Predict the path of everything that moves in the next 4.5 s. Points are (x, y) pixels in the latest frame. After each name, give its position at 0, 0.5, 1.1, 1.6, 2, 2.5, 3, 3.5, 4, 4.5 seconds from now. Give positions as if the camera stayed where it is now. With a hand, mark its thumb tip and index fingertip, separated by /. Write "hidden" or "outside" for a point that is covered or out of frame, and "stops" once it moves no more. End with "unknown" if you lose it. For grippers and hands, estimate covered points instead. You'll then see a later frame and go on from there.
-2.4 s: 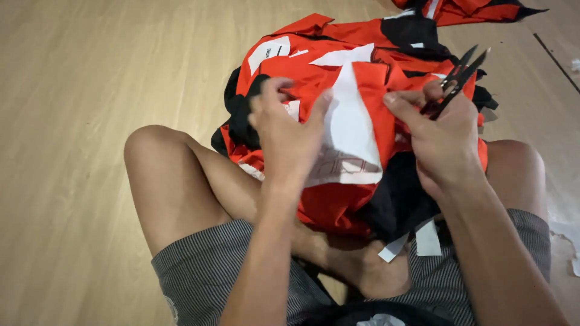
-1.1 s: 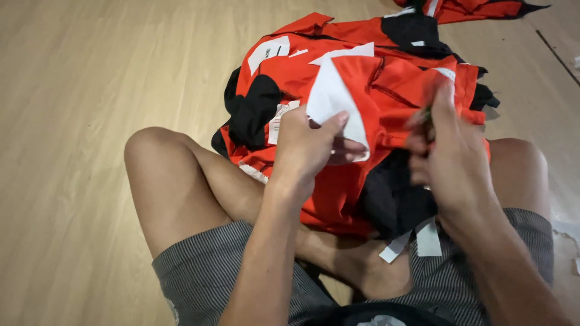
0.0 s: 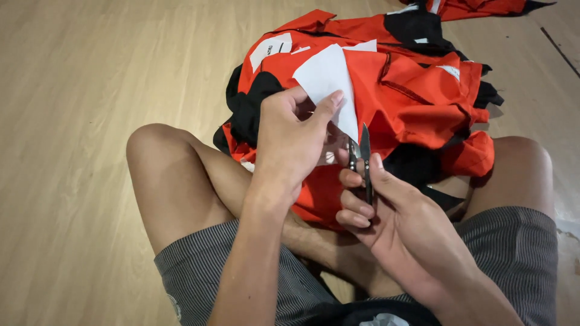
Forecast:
black thread snips: (363, 168) (361, 174) (363, 166) (374, 161) (384, 151) (387, 150) (376, 167) (368, 165) (358, 164) (373, 146)
triangular white backing scrap: (328, 83) (331, 85) (331, 89) (336, 97) (335, 98) (330, 103) (318, 95) stops
left hand: (336, 99)/(342, 111) (339, 105)/(345, 111) (341, 112)/(334, 125) (345, 126)/(334, 136) (344, 126)/(329, 132) (336, 126)/(335, 120) (323, 116)/(326, 124) (329, 119)/(324, 128) (322, 115)/(321, 127) (323, 114)/(328, 119)
right hand: (375, 163)/(339, 156) (371, 168)/(346, 165) (376, 150)/(347, 154) (384, 144)/(364, 151) (399, 137)/(381, 149) (391, 131)/(377, 153) (383, 146)/(358, 159) (374, 141)/(359, 160) (364, 146)/(348, 164) (380, 126)/(360, 142)

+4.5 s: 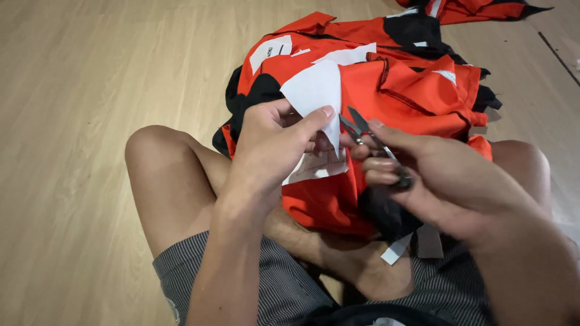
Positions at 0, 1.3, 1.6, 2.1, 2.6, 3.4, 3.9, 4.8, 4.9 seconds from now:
black thread snips: (373, 147) (351, 152) (350, 153) (355, 151) (358, 142) (366, 137) (351, 110) (352, 112) (357, 122)
red and black shirt with white embroidery backing: (362, 149) (372, 134) (372, 135) (373, 133) (380, 136) (353, 161) (349, 181) (344, 188) (342, 192)
triangular white backing scrap: (316, 93) (316, 96) (320, 99) (323, 104) (334, 120) (343, 121) (348, 134) (352, 159) (353, 165)
left hand: (324, 114)/(328, 119) (326, 121)/(322, 129) (327, 125)/(321, 134) (336, 135)/(327, 139) (350, 152)/(340, 156) (341, 83)/(324, 121) (332, 116)/(336, 126) (342, 139)/(341, 139) (343, 145)/(341, 144)
right hand: (380, 128)/(360, 143) (361, 139)/(344, 139) (361, 137)/(346, 148) (358, 134)/(352, 139) (366, 124)/(341, 134) (372, 117)/(351, 121) (363, 113)/(344, 126) (363, 118)/(342, 133) (363, 112)/(340, 126)

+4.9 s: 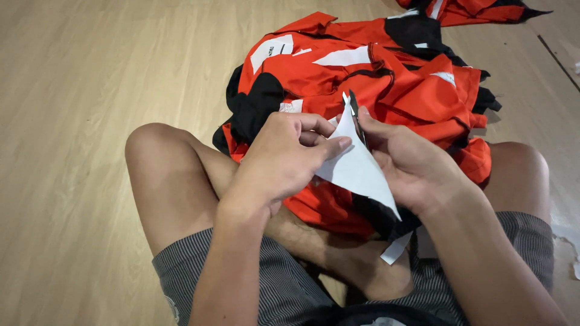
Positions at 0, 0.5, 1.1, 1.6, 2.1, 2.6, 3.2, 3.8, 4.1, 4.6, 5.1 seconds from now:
black thread snips: (358, 122) (400, 114) (385, 103) (403, 95) (408, 88) (420, 97) (432, 105) (424, 88) (416, 98) (429, 100) (409, 104)
red and black shirt with white embroidery backing: (343, 192) (357, 159) (360, 160) (360, 157) (369, 158) (393, 160) (375, 160) (370, 165) stops
triangular white backing scrap: (356, 165) (301, 119) (271, 174) stops
left hand: (345, 145)/(342, 144) (277, 110)/(284, 113) (345, 109)/(349, 115) (354, 82)/(356, 80) (385, 95)/(352, 95) (401, 115)/(387, 124) (369, 103)/(362, 104) (360, 104)/(361, 108) (373, 93)/(372, 106) (378, 113)/(368, 97) (375, 114)/(363, 90)
right hand: (364, 113)/(342, 126) (416, 94)/(375, 100) (362, 107)/(367, 134) (372, 104)/(365, 106) (393, 100)/(393, 109) (418, 87)/(402, 110) (415, 110)/(413, 125) (401, 102)/(405, 99) (384, 110)/(391, 100) (400, 110)/(398, 103) (417, 116)/(401, 136)

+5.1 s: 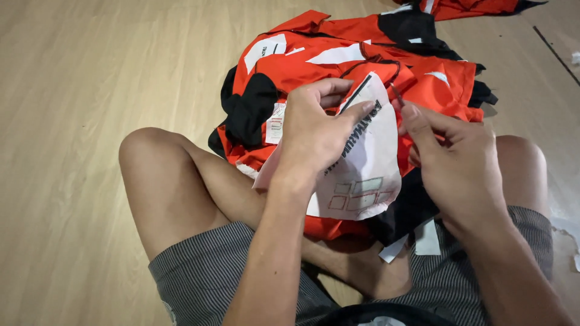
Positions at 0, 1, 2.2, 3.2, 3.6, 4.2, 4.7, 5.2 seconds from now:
black thread snips: (401, 101) (394, 111) (405, 109) (398, 107) (401, 104) (400, 101) (407, 102) (395, 101)
red and black shirt with white embroidery backing: (367, 165) (369, 167) (371, 172) (371, 171) (374, 176) (373, 175) (374, 175) (369, 170)
left hand: (367, 112)/(355, 88) (374, 109)/(359, 93) (389, 111)/(375, 114) (383, 114)/(373, 106) (391, 127)/(375, 110) (391, 128)/(377, 111) (392, 128)/(376, 114) (370, 114)/(371, 101)
right hand: (409, 113)/(394, 133) (406, 127)/(405, 116) (405, 122)/(413, 106) (400, 123)/(404, 108) (403, 116)/(406, 105) (405, 116)/(403, 110) (410, 114)/(409, 105) (402, 117)/(399, 102)

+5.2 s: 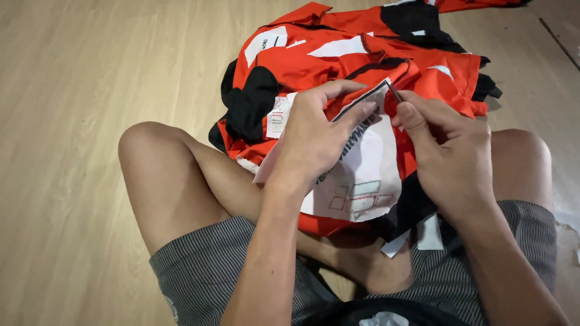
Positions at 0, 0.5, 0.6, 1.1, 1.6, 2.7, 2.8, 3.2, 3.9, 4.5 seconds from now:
black thread snips: (397, 95) (396, 96) (396, 96) (435, 106) (446, 96) (468, 66) (499, 43) (432, 85) (449, 81) (446, 101)
red and black shirt with white embroidery backing: (370, 166) (370, 167) (370, 167) (366, 163) (371, 148) (375, 139) (383, 122) (360, 131) (362, 130) (364, 147)
left hand: (371, 109)/(372, 95) (373, 111)/(375, 93) (373, 110)/(377, 94) (364, 101)/(354, 95) (366, 69)/(360, 72) (376, 86)/(370, 71) (384, 47)/(373, 45) (342, 32)/(337, 26) (307, 17)/(314, 16) (338, 57)/(245, 41)
right hand: (404, 112)/(401, 96) (404, 110)/(396, 104) (405, 111)/(395, 114) (448, 97)/(414, 97) (401, 108)/(418, 103) (428, 77)/(431, 69) (440, 57)/(450, 48) (387, 111)/(403, 70) (402, 90)/(409, 99) (410, 103)/(409, 104)

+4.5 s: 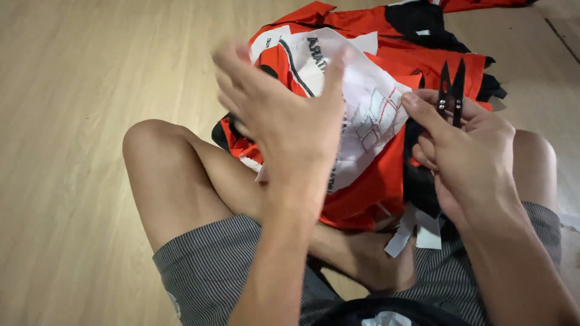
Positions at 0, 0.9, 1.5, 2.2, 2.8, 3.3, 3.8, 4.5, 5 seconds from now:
black thread snips: (450, 98) (396, 109) (446, 82) (413, 96) (397, 127) (391, 125) stops
red and black shirt with white embroidery backing: (367, 145) (352, 155) (366, 147) (358, 157) (358, 161) stops
left hand: (341, 53)/(248, 38) (334, 119)/(327, 119) (370, 64)/outside (370, 101)/(378, 99) (373, 105)/(380, 101) (376, 106)/(384, 102) (376, 107)/(383, 105) (385, 86)/(384, 72) (355, 116)/(357, 112)
right hand: (414, 101)/(413, 102) (374, 114)/(378, 109) (415, 89)/(416, 84) (422, 108)/(408, 141) (408, 141)/(398, 130) (401, 140)/(394, 128) (399, 142)/(393, 133) (397, 137)/(389, 129) (396, 140)/(394, 123)

